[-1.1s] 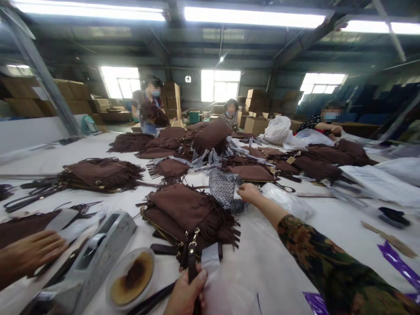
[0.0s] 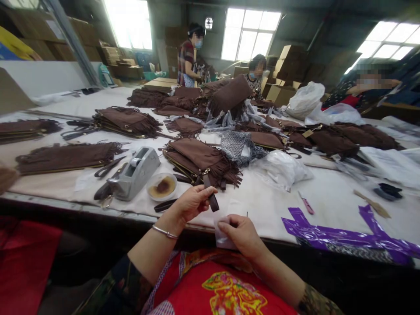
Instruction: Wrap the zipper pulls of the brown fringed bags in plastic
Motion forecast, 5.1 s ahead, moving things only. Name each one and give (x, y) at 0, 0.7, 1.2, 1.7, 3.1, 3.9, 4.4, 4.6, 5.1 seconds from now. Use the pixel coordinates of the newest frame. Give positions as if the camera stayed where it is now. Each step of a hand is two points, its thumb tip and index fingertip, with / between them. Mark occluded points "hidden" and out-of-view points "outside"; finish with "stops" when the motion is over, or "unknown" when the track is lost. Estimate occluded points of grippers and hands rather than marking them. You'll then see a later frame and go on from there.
dark brown wrist strap: (211, 194) (213, 193) (215, 195) (216, 205) (212, 220) (206, 209) (199, 211) stops
long clear plastic sleeve: (223, 233) (223, 230) (225, 231) (223, 226) (217, 234) (204, 230) (197, 232) (199, 231) (196, 236)
left hand: (214, 189)/(215, 193) (218, 195)/(213, 198) (220, 197)/(215, 200) (215, 194)/(214, 198) (205, 188)/(204, 190) (213, 209)/(209, 212) (200, 189)/(204, 196) (203, 186)/(204, 189) (200, 189)/(203, 195)
right hand: (219, 224)/(221, 231) (220, 222)/(218, 222) (220, 221)/(221, 226) (217, 212)/(216, 217) (206, 187)/(204, 179) (207, 170)/(205, 172) (203, 171)/(202, 175) (204, 172)/(202, 175) (203, 189)/(200, 190)

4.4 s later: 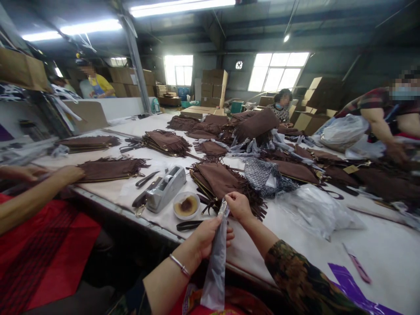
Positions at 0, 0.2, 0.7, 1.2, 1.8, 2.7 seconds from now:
dark brown wrist strap: (220, 238) (220, 235) (218, 236) hidden hidden (216, 246)
long clear plastic sleeve: (217, 262) (218, 261) (215, 266) (210, 274) (207, 276) (212, 276)
left hand: (224, 215)/(227, 223) (226, 212)/(227, 215) (224, 214)/(225, 221) (222, 220)/(226, 228) (224, 221)/(225, 232) (226, 225)/(227, 230)
right hand: (227, 196)/(225, 199) (228, 197)/(226, 199) (227, 216)/(223, 215) (223, 216)/(215, 216) unknown

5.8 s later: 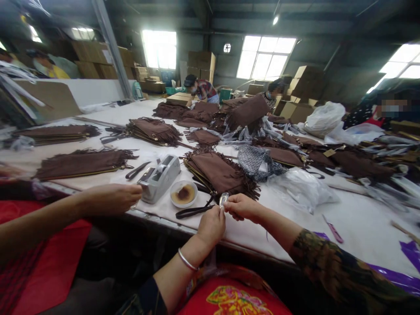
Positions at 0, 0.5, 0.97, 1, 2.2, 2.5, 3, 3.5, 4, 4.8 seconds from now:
dark brown wrist strap: hidden hidden hidden hidden (215, 233) (218, 235) (239, 243) (250, 242) (249, 245) (237, 230)
long clear plastic sleeve: (211, 255) (220, 205) (220, 203) (220, 203) (212, 256) (218, 259) (242, 259) (256, 254) (257, 256) (227, 210)
left hand: (221, 209)/(223, 216) (219, 213)/(218, 214) (219, 214)/(217, 203) (219, 213)/(218, 204) (224, 213)/(225, 214) (226, 212)/(227, 213) (241, 222)/(231, 203) (236, 217)/(238, 222) (231, 221)/(229, 225) (237, 220)/(240, 225)
right hand: (222, 206)/(227, 212) (224, 209)/(228, 212) (223, 210)/(228, 212) (223, 210)/(228, 212) (223, 217)/(225, 220) (223, 216)/(226, 220) (237, 216)/(239, 221) (236, 218)/(237, 223) (237, 217)/(237, 221) (236, 223)/(234, 224)

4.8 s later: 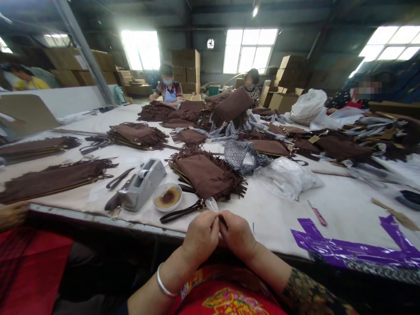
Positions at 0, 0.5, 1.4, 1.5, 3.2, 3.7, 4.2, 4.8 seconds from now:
dark brown wrist strap: (224, 227) (235, 249) (225, 224) (234, 236) (257, 211) stops
long clear plastic sleeve: (214, 208) (242, 260) (217, 208) (247, 254) (257, 210) stops
small clear plastic pouch: hidden hidden hidden hidden hidden (243, 197) (224, 220) (228, 227)
left hand: (218, 218)/(222, 223) (225, 205)/(222, 211) (222, 209)/(224, 215) (222, 209)/(224, 216) unknown
right hand: (220, 221)/(219, 222) (219, 222)/(218, 220) (223, 222)/(220, 220) (225, 219)/(223, 218) (268, 180)/(271, 178) (248, 188)/(246, 193) (232, 225)/(231, 223) (227, 220)/(228, 224)

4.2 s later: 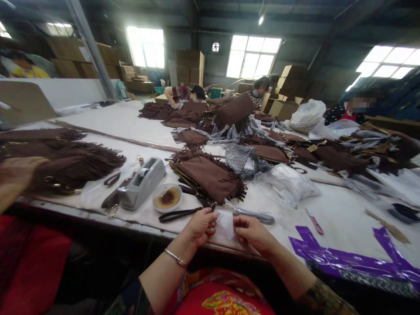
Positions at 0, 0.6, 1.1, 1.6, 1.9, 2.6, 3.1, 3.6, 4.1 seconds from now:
small clear plastic pouch: (224, 224) (228, 231) (228, 239) (223, 233) (218, 234) (212, 214) (215, 208) (212, 207) (211, 210)
left hand: (222, 215)/(213, 214) (216, 209)/(218, 215) (226, 211)/(225, 213) (219, 206)/(221, 213) (217, 220)/(215, 225) (210, 201)/(211, 210) (215, 204)/(215, 209) (212, 212)/(215, 211) (214, 210)/(215, 211)
right hand: (232, 230)/(231, 227) (228, 224)/(228, 228) (229, 231)/(229, 234) (225, 220)/(226, 224) (222, 220)/(222, 224) (216, 212)/(218, 215) (224, 210)/(217, 206) (216, 206)/(211, 203) (216, 206)/(213, 209)

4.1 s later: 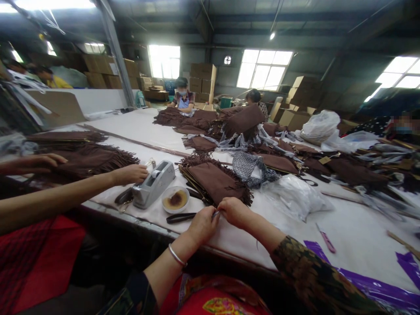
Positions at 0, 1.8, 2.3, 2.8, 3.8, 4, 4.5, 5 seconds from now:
right hand: (222, 211)/(218, 214) (132, 189)/(134, 191) (123, 209)/(124, 208) (203, 208)/(208, 213) (216, 217)/(222, 223) (219, 220)/(221, 224) (220, 216)/(221, 222) (214, 216)/(220, 226)

